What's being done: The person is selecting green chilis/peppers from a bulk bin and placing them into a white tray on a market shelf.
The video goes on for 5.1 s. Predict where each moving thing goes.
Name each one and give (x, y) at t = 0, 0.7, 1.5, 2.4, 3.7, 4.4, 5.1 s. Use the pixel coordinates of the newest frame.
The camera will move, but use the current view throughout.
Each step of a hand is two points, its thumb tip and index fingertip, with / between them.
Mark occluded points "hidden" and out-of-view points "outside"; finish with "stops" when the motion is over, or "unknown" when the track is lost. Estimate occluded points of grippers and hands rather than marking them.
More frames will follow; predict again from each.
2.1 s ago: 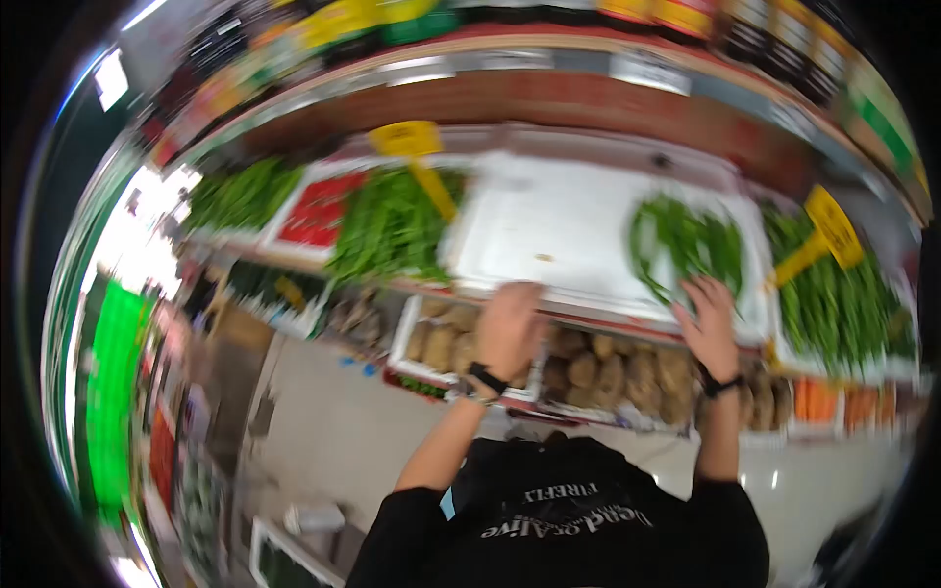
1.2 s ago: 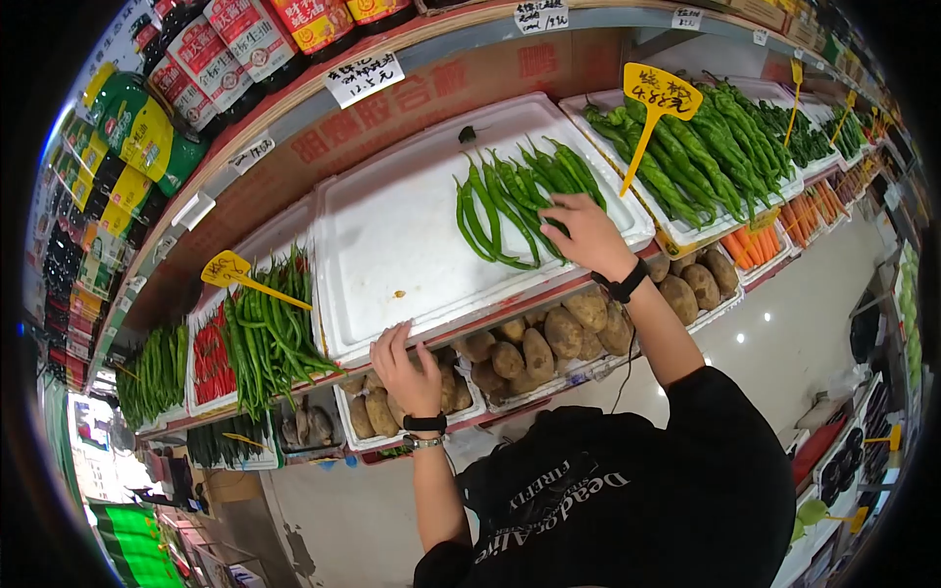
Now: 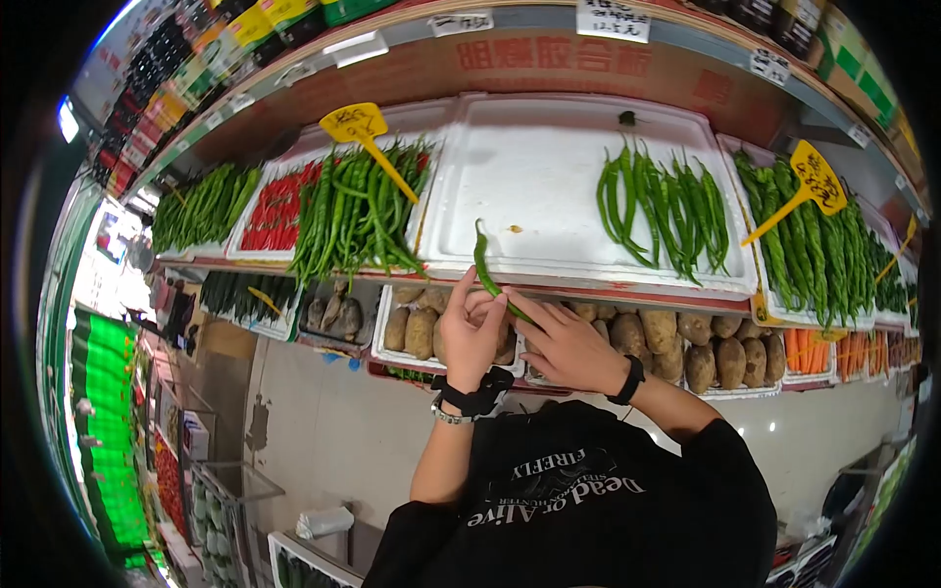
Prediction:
green chili pepper: (484, 270) (334, 222) hidden hidden hidden hidden hidden
green chili pepper: hidden hidden (721, 219) (597, 247) (339, 224) hidden hidden
bunch of green chili peppers: (663, 209) (663, 209) (663, 209) (663, 209) (663, 209) (666, 201) (692, 207)
left hand: (500, 300)/(476, 269) (331, 241)/(326, 228) (365, 225)/(334, 209) (586, 286)/(592, 263) (338, 241)/(339, 230) (360, 221)/(342, 210) (499, 283)/(500, 256)
right hand: (530, 360)/(516, 320) (653, 279)/(654, 251) (705, 258)/(709, 242) (634, 311)/(623, 297) (704, 263)/(706, 247) (595, 226)/(585, 191) (643, 221)/(634, 184)

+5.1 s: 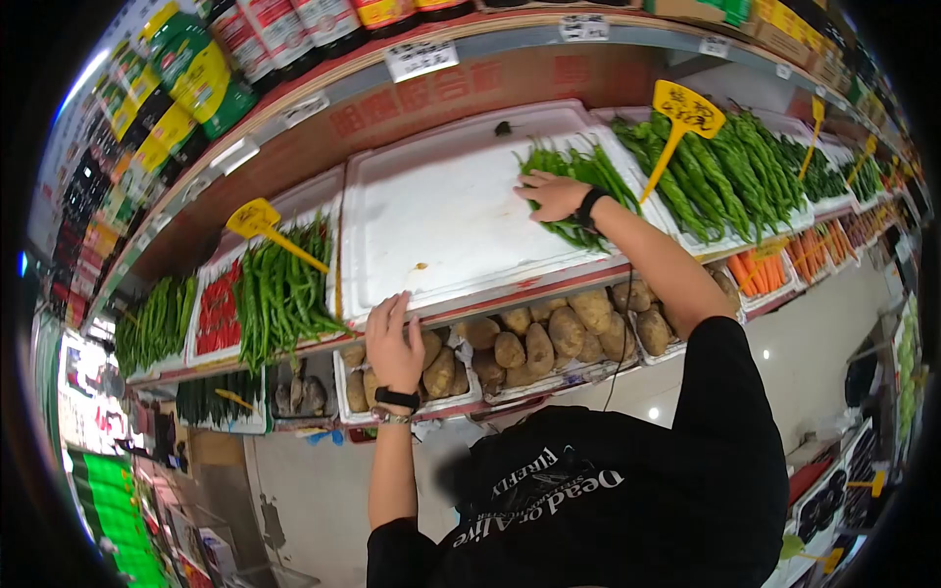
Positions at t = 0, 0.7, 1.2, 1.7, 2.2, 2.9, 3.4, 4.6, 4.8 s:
green chili pepper: hidden hidden (238, 295) (239, 330) (497, 300) (571, 185) hidden hidden hidden
green chili pepper: hidden hidden hidden hidden hidden hidden hidden (240, 299) (229, 349)
left hand: (412, 319)/(404, 296) (290, 312)/(269, 308) (243, 300)/(253, 312) (238, 373)/(255, 372) (493, 353)/(491, 351) (515, 372)/(505, 348) (472, 371)/(462, 353) (251, 308)/(247, 308) (247, 358)/(236, 353)
right hand: (534, 219)/(517, 188) (579, 277)/(570, 239) (574, 276)/(569, 234) (577, 270)/(570, 236) (515, 325)/(493, 292) (576, 204)/(565, 187) (598, 213)/(604, 197) (558, 285)/(546, 253) (555, 284)/(546, 254)

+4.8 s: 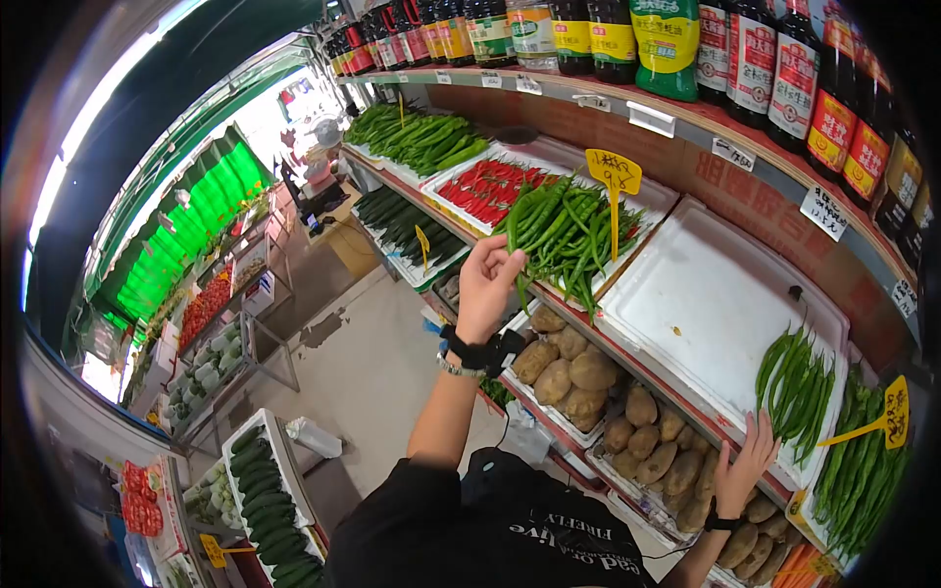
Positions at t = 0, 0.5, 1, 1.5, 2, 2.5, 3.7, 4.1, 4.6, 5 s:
green chili pepper: (513, 232) (678, 402) (738, 432) (835, 397) hidden hidden hidden hidden hidden hidden
green chili pepper: hidden hidden hidden hidden hidden (541, 214) (672, 387) (767, 403) (805, 385) hidden
left hand: (523, 254)/(513, 240) (650, 439)/(656, 412) (657, 477)/(676, 453) (597, 378)/(601, 363) (551, 319)/(554, 306) (534, 236)/(526, 218) (621, 413)/(636, 407) (642, 443)/(655, 439) (628, 429)/(638, 433) (562, 349)/(572, 348)
right hand: (733, 440)/(751, 415) (695, 458)/(714, 426) (722, 457)/(725, 443) (835, 413)/(840, 396) (781, 440)/(797, 423) (734, 442)/(754, 420) (640, 444)/(656, 411) (733, 425)/(753, 405) (783, 396)/(803, 380) (766, 415)/(771, 403)

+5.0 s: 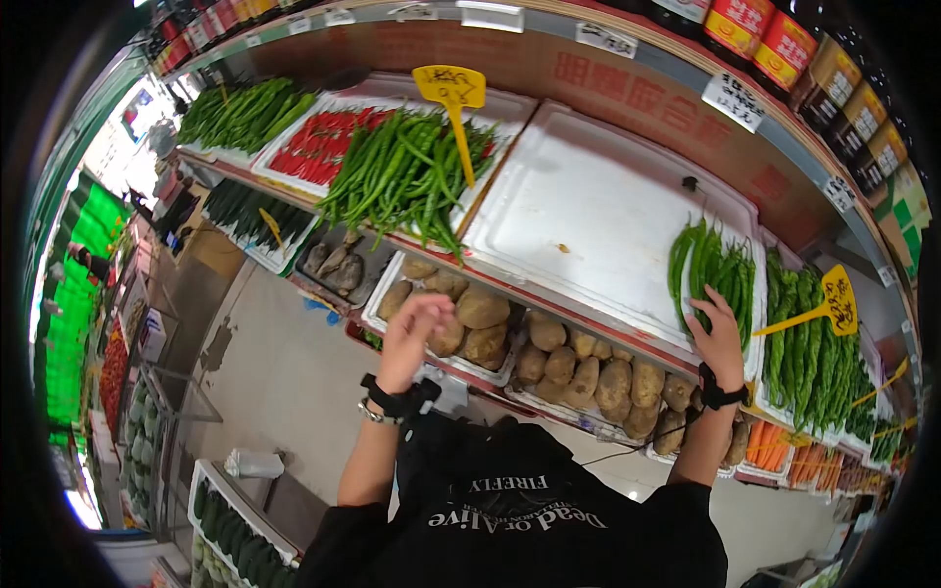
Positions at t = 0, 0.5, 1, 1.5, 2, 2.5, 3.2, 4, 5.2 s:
green chili pepper: hidden hidden (400, 157) (409, 238) (592, 324) (611, 326) (741, 296) hidden hidden
left hand: (435, 308)/(447, 302) (407, 217)/(411, 186) (405, 167)/(408, 166) (401, 255)/(402, 245) (572, 399)/(586, 387) (589, 398)/(604, 385) (523, 322)/(527, 277) (524, 320)/(530, 275) (409, 188)/(416, 189)
right hand: (690, 318)/(692, 304) (674, 332)/(682, 314) (689, 349)/(696, 331) (654, 347)/(658, 322) (600, 356)/(597, 315) (625, 355)/(611, 331) (729, 315)/(740, 291) (651, 338)/(662, 312) (618, 333)/(626, 295)

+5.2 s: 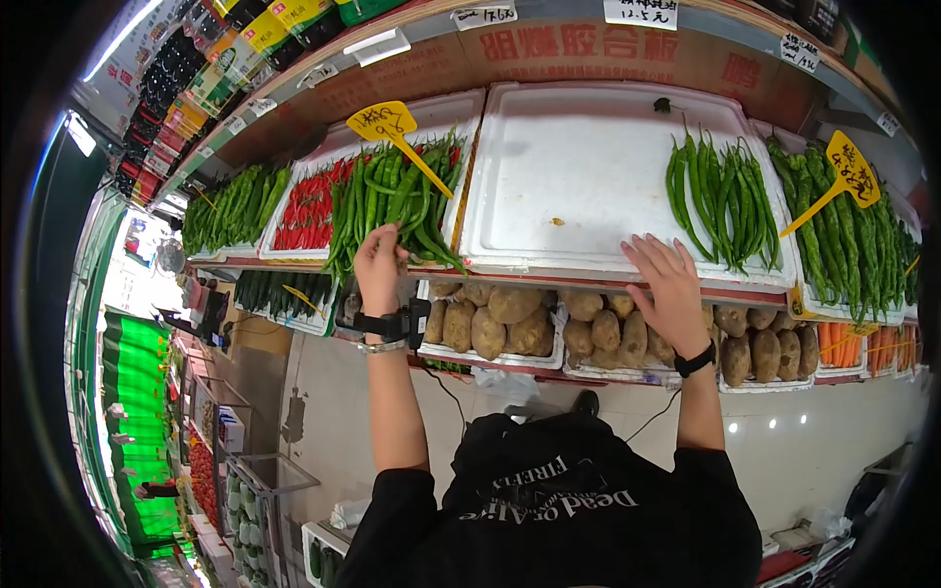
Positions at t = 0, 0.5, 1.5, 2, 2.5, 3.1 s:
green chili pepper: (370, 210) (311, 224) (579, 241) (692, 213) hidden hidden
left hand: (388, 226)/(397, 223) (324, 270)/(337, 252) (581, 338)/(589, 330) (564, 346)/(571, 320) (511, 312)/(510, 289) (393, 206)/(391, 189)
right hand: (636, 286)/(628, 246) (639, 279)/(631, 248) (575, 312)/(560, 276) (679, 229)/(681, 199) (660, 252)/(670, 221) (625, 291)/(630, 242)

